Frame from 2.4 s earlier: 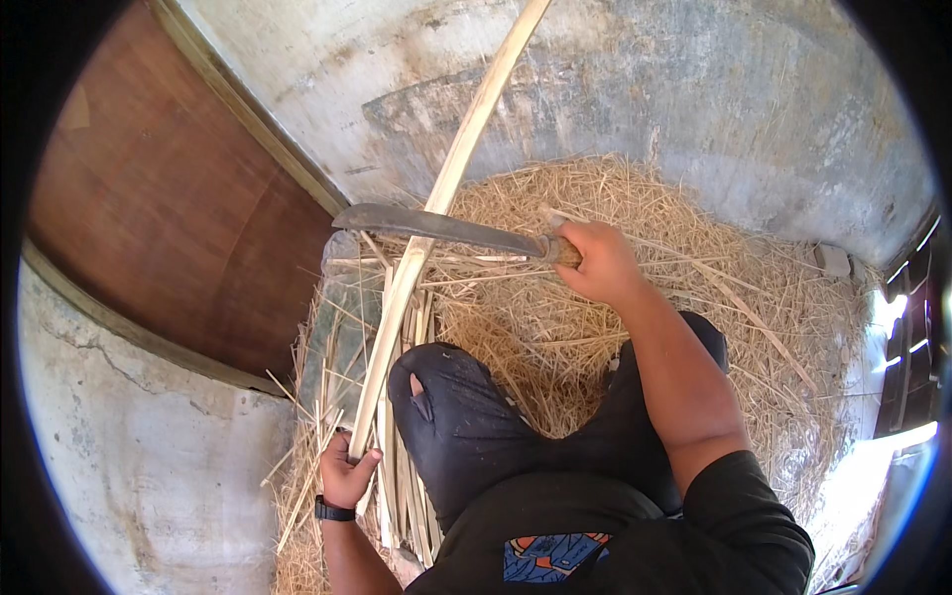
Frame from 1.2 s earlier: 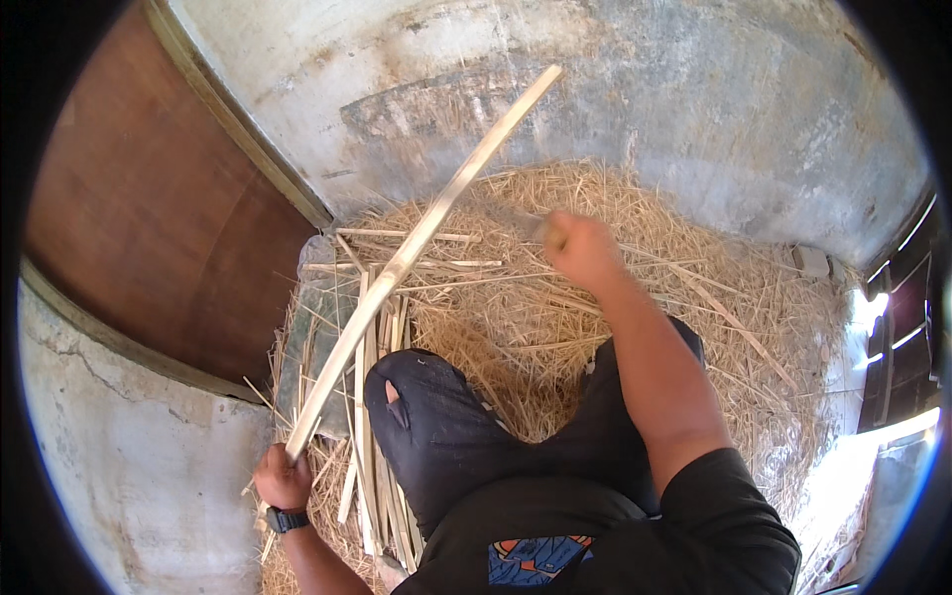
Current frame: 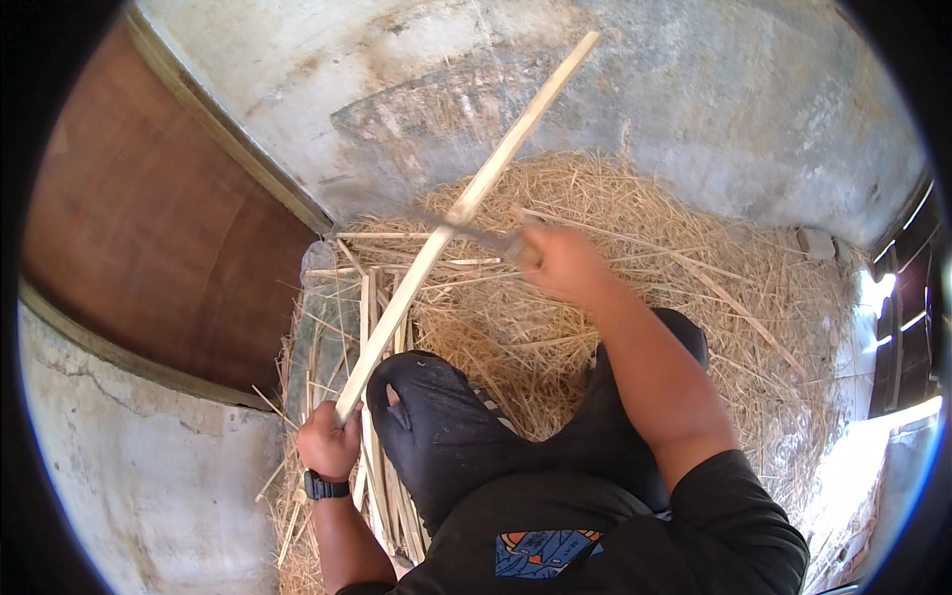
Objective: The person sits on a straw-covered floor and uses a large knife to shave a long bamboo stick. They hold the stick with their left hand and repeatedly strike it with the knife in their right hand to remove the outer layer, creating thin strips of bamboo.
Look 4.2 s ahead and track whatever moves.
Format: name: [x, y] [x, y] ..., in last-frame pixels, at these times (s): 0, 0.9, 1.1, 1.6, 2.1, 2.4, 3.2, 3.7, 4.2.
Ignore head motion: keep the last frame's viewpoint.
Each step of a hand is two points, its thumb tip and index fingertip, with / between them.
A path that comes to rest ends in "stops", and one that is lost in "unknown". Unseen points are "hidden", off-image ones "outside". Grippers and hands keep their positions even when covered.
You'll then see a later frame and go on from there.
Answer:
long pale bamboo strip: [452, 223] [448, 232] [455, 223] [447, 226] [439, 251] [421, 249] [438, 248] [376, 309] [336, 270]
large knife with wooden handle: [454, 229] [490, 162] [422, 301] [422, 262] [452, 235] [449, 219] [462, 219] [584, 119] [502, 154]
left hand: [355, 407]/[336, 415] [363, 418]/[346, 432] [365, 413]/[346, 426] [361, 409]/[336, 421] [347, 415]/[319, 419] [333, 416]/[306, 430] [337, 424]/[324, 441] [282, 424]/[270, 428] [276, 279]/[263, 271]
right hand: [527, 261]/[521, 244] [542, 236]/[545, 227] [511, 276]/[509, 265] [520, 273]/[524, 261] [536, 260]/[542, 247] [544, 254]/[546, 240] [539, 253]/[545, 245] [582, 198]/[594, 195] [525, 240]/[531, 227]

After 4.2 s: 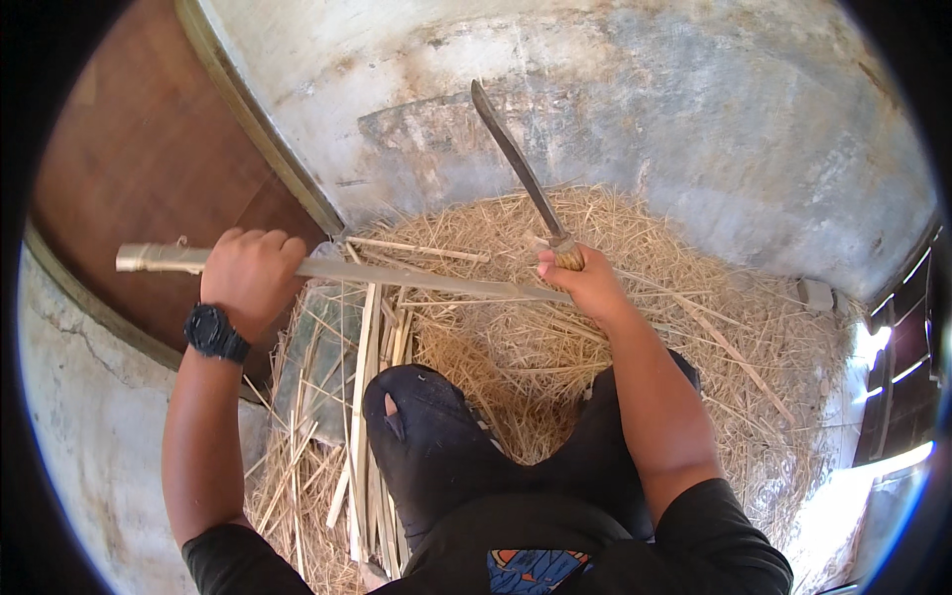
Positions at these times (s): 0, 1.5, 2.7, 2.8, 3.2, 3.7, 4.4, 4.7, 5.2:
long pale bamboo strip: [357, 274] [629, 167] [422, 321] [429, 326] [427, 334] [423, 315] [401, 306] [399, 309] [408, 300]
large knife with wooden handle: [530, 183] [670, 172] [461, 297] [476, 261] [520, 205] [537, 193] [450, 276] [496, 220] [431, 315]
left hand: [295, 273]/[284, 264] [554, 293]/[544, 283] [353, 482]/[342, 494] [354, 486]/[343, 496] [327, 488]/[314, 487] [318, 480]/[302, 477] [311, 475]/[295, 474] [303, 462]/[286, 464] [308, 458]/[290, 459]
right hand: [541, 269]/[548, 257] [613, 221]/[610, 227] [525, 318]/[531, 303] [535, 303]/[543, 291] [565, 264]/[576, 260] [577, 259]/[586, 254] [526, 296]/[534, 291] [553, 274]/[565, 266] [515, 309]/[520, 300]

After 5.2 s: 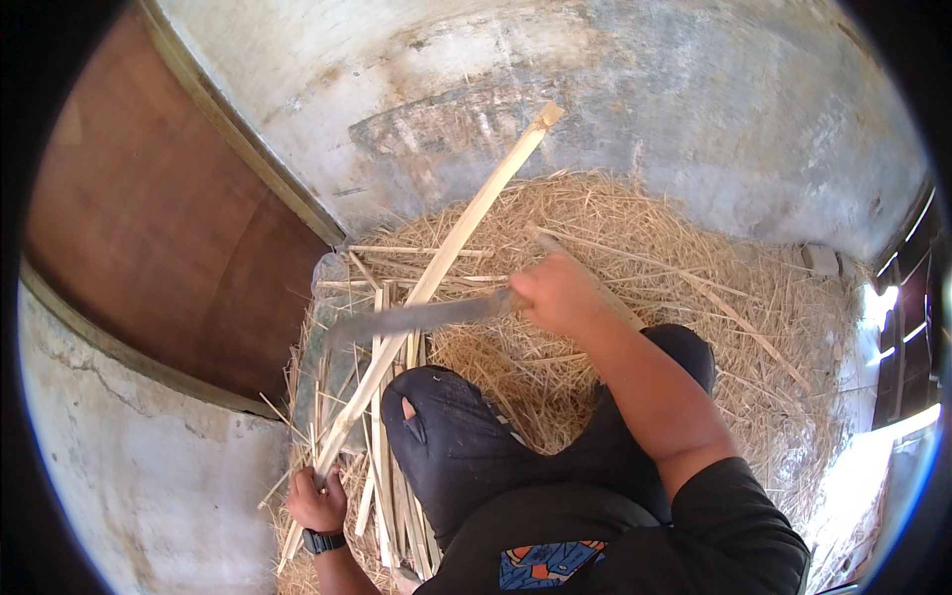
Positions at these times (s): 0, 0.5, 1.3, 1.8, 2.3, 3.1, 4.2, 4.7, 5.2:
long pale bamboo strip: [415, 302] [430, 296] [420, 295] [411, 289] [408, 269] [415, 306] [419, 315] stops
large knife with wooden handle: [439, 314] [475, 252] [473, 236] [495, 198] [496, 196] [518, 186] [531, 189] [520, 187] [531, 179]
left hand: [331, 469]/[313, 472] [327, 478]/[312, 482] [324, 487]/[312, 494] [326, 489]/[316, 500] [325, 486]/[315, 495] [324, 493]/[313, 504] [320, 486]/[306, 491] [321, 489]/[305, 490] [330, 491]/[318, 498]
right hand: [522, 300]/[526, 291] [559, 252]/[564, 243] [565, 244]/[568, 229] [562, 249]/[567, 237] [573, 239]/[578, 229] [577, 242]/[581, 232] [580, 246]/[589, 239] [580, 244]/[586, 234] [585, 238]/[592, 230]

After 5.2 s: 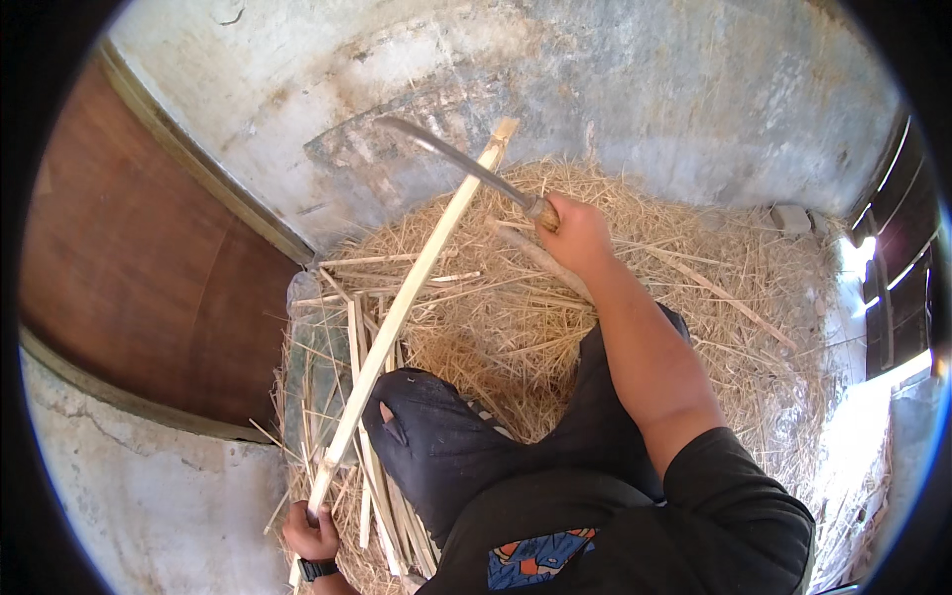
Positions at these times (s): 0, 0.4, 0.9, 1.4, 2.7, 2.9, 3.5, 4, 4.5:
long pale bamboo strip: [393, 323] [386, 326] [402, 316] [416, 302] [405, 295] [415, 297] [406, 308] stops
large knife with wooden handle: [479, 173] [512, 145] [498, 151] [473, 173] [498, 172] [509, 164] [470, 180] [508, 167] [510, 143]
left hand: [324, 504]/[313, 512] [326, 501]/[315, 509] [339, 501]/[332, 511] [355, 495]/[349, 504] [357, 504]/[356, 518] [359, 500]/[358, 510] [347, 501]/[342, 510] [344, 500]/[336, 507] [328, 505]/[318, 511]
right hand: [539, 224]/[545, 215] [556, 209]/[562, 200] [540, 219]/[550, 213] [534, 229]/[537, 222] [537, 216]/[539, 210] [538, 219]/[541, 213] [529, 229]/[535, 215] [535, 220]/[547, 216] [558, 210]/[566, 199]

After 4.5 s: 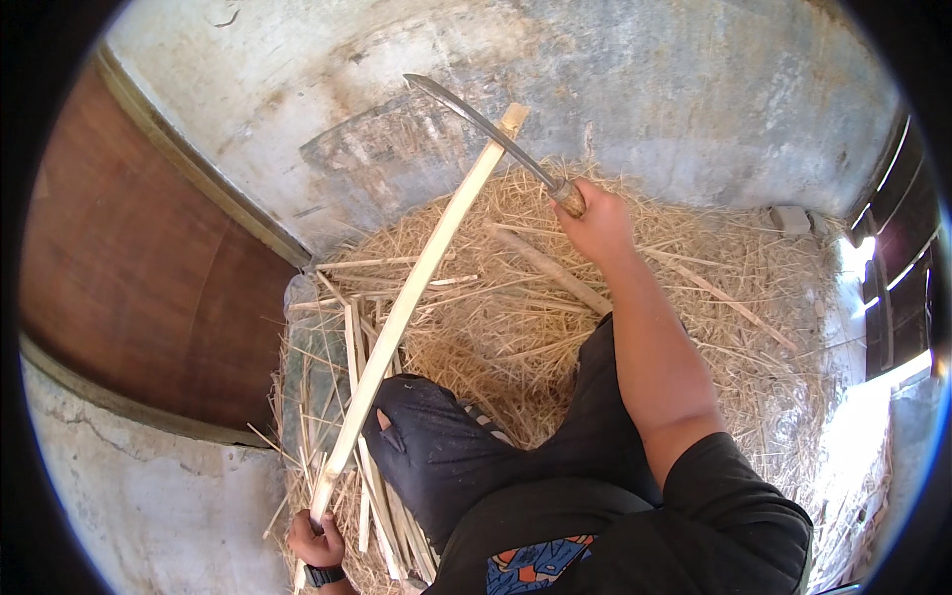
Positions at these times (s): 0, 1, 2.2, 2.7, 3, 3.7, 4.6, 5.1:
long pale bamboo strip: [400, 314] [401, 312] [385, 286] [408, 294] [423, 319] [437, 369] [448, 378] [444, 370]
large knife with wooden handle: [509, 146] [507, 147] [405, 276] [397, 334] [458, 227] [427, 357] [432, 399] [426, 379]
left hand: [326, 511]/[317, 518] [319, 512]/[308, 518] [356, 456]/[347, 465] [373, 449]/[361, 458] [384, 470]/[372, 485] [409, 506]/[414, 517] [411, 513]/[411, 527] [414, 512]/[415, 527]
right hand: [558, 214]/[566, 203] [563, 207]/[572, 197] [496, 277]/[493, 263] [482, 310]/[476, 297] [506, 271]/[500, 262] [497, 357]/[500, 348] [499, 351]/[491, 337] [497, 342]/[492, 331]

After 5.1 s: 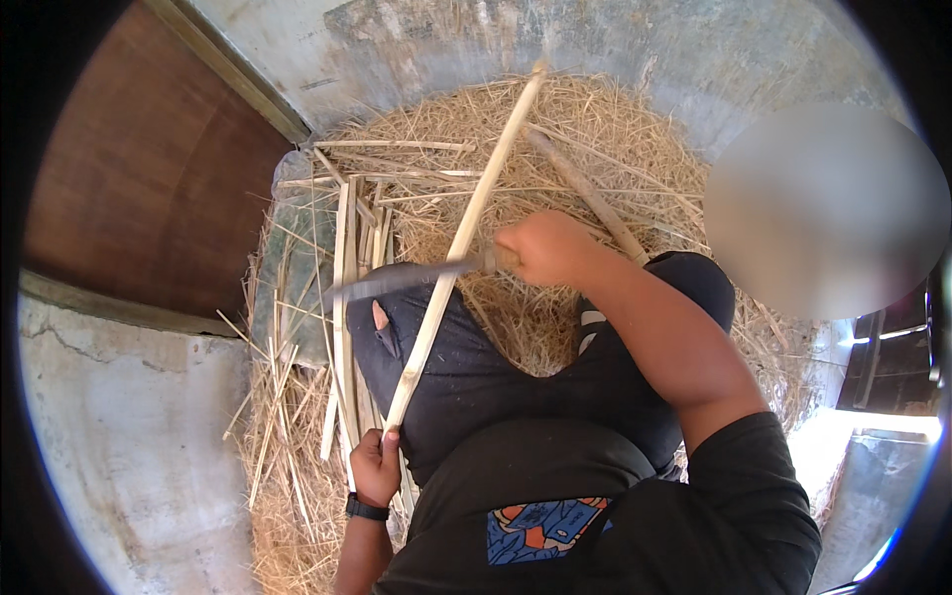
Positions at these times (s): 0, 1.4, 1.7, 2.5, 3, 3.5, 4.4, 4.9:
long pale bamboo strip: [452, 265] [415, 242] [429, 254] [437, 260] [403, 236] [413, 235] [429, 274] [413, 272]
large knife with wooden handle: [431, 272] [503, 108] [506, 152] [525, 115] [631, 116] [633, 70] [686, 103] [719, 127]
left hand: [394, 426]/[391, 442] [369, 430]/[369, 442] [360, 442]/[362, 453] [338, 439]/[337, 455] [305, 449]/[307, 469] [305, 438]/[305, 454] [304, 440]/[297, 456] [295, 438]/[288, 456]
right hand: [522, 244]/[517, 231] [567, 179]/[569, 169] [566, 187]/[563, 175] [582, 179]/[589, 176] [624, 169]/[634, 165] [599, 123]/[603, 131] [637, 114]/[640, 125] [663, 122]/[668, 135]

